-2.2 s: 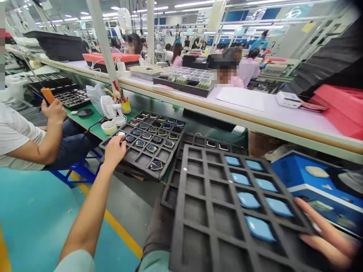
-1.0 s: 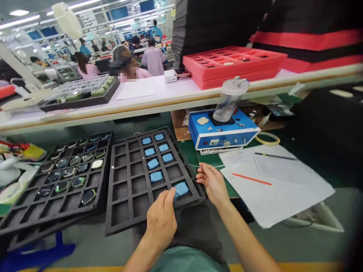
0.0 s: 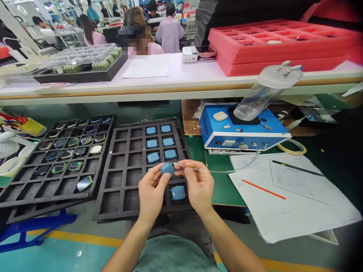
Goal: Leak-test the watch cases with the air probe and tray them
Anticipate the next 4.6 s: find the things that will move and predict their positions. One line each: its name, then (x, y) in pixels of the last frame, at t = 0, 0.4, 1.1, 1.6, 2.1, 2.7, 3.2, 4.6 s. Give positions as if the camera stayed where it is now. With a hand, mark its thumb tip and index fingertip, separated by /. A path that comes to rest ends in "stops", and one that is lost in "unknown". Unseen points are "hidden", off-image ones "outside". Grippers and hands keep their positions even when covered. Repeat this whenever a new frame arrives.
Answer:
air probe with clear tube: (183, 166) (183, 168) (192, 168) (193, 167) (192, 167) (192, 167) (193, 164) (194, 164)
blue watch case: (167, 169) (171, 168) (180, 166) (180, 167) (180, 166) (181, 167) (178, 164) (177, 164)
left hand: (170, 173)/(166, 165) (173, 173)/(167, 164) (183, 171)/(177, 163) (184, 171)/(177, 163) (183, 172)/(177, 163) (183, 172)/(177, 162) (181, 169)/(172, 162) (181, 169)/(172, 162)
right hand: (187, 168)/(185, 166) (188, 170)/(185, 169) (198, 169)/(195, 167) (198, 169)/(194, 167) (198, 169)/(194, 167) (198, 169)/(194, 167) (198, 166)/(192, 164) (199, 164)/(193, 163)

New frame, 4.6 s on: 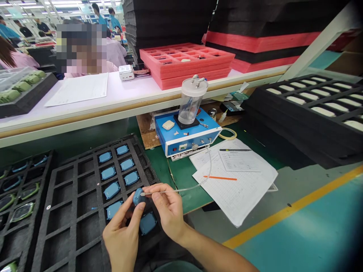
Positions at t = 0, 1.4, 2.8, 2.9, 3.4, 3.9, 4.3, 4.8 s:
air probe with clear tube: (150, 194) (151, 194) (150, 194) (150, 194) (151, 193) (158, 192) (157, 193) (150, 203)
blue watch case: (138, 196) (140, 198) (139, 197) (139, 197) (140, 197) (140, 205) stops
left hand: (141, 203)/(134, 195) (142, 202)/(134, 194) (142, 203)/(134, 194) (142, 203)/(134, 193) (143, 202)/(135, 194) (135, 206)/(142, 195) (137, 265)/(134, 258) (98, 248)/(99, 238)
right hand: (155, 193)/(149, 193) (155, 193)/(149, 194) (154, 192)/(149, 193) (154, 192)/(149, 193) (154, 192)/(149, 193) (163, 189)/(159, 190) (162, 190)/(159, 190) (149, 201)/(152, 197)

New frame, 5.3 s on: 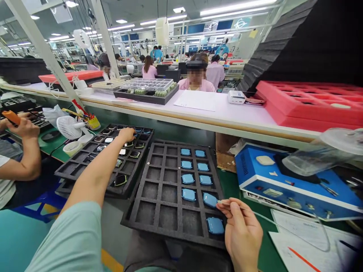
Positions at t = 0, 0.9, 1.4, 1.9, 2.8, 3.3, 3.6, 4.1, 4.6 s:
air probe with clear tube: (228, 206) (233, 203) (230, 201) (231, 200) (238, 196) (238, 194) (240, 195) (238, 197) (236, 199)
blue watch case: hidden (215, 197) (213, 196) (213, 197) (204, 190) (204, 191) (204, 191) (204, 191) (206, 196)
left hand: (143, 131)/(139, 130) (219, 201)/(216, 192) (220, 202)/(215, 191) (219, 203)/(214, 190) (215, 195)/(203, 181) unknown
right hand: (233, 202)/(229, 202) (236, 205)/(229, 199) (236, 204)/(230, 197) (236, 204)/(231, 199) (242, 196)/(231, 191) (241, 193)/(229, 187) (244, 195)/(231, 189) (242, 197)/(232, 192) (239, 201)/(233, 196)

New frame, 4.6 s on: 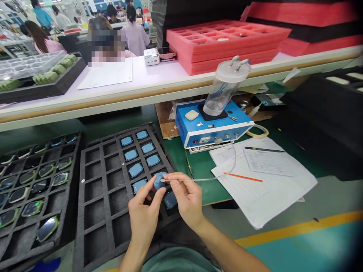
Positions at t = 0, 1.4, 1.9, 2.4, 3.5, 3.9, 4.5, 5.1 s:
air probe with clear tube: (170, 181) (172, 189) (169, 187) (173, 191) (167, 182) stops
blue watch case: (160, 181) (162, 214) (161, 215) (161, 215) (161, 215) (161, 215) (161, 215) hidden
blue watch case: (71, 139) (71, 139) (82, 152) (94, 166) (160, 183) stops
left hand: (163, 188)/(155, 175) (149, 234)/(150, 217) unknown
right hand: (173, 180)/(167, 179) (174, 186)/(172, 185) (171, 186)/(172, 183) (174, 189)/(176, 185) (171, 183)/(165, 182) stops

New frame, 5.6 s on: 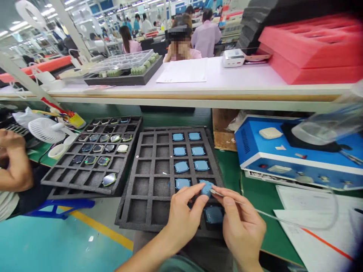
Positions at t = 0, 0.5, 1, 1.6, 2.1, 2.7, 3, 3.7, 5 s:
air probe with clear tube: (220, 195) (221, 193) (225, 188) (225, 188) (225, 188) (227, 188) (226, 188) (223, 192) (219, 198)
blue watch case: (207, 189) (207, 188) (208, 183) (207, 183) (208, 183) (208, 182) (207, 182) (206, 184) (160, 208)
left hand: (205, 196)/(208, 184) (204, 194)/(207, 183) (206, 188)/(203, 178) (208, 188)/(203, 178) (208, 188)/(202, 178) (209, 188)/(202, 177) (208, 188)/(201, 176) (204, 189)/(203, 178) (86, 142)/(87, 148)
right hand: (224, 198)/(219, 194) (224, 196)/(218, 192) (229, 188)/(220, 184) (230, 188)/(220, 184) (230, 188)/(220, 185) (230, 187)/(221, 183) (229, 187)/(220, 184) (226, 191)/(218, 187) (223, 198)/(222, 196)

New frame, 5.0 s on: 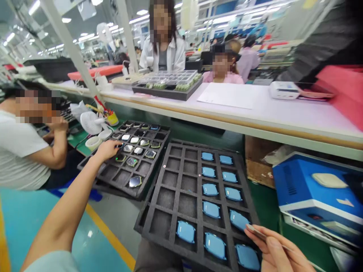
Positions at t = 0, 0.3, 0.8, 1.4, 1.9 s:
air probe with clear tube: (261, 235) (259, 222) (268, 230) stops
blue watch case: hidden hidden (229, 211) (249, 219) (250, 219)
left hand: (125, 137)/(123, 142) (121, 138)/(121, 140) (238, 212)/(228, 202) (253, 228)/(246, 213) (253, 229)/(248, 213)
right hand: (268, 237)/(263, 233) (265, 227)/(258, 219) (280, 237)/(267, 229) (277, 237)/(269, 230) (277, 237)/(271, 231)

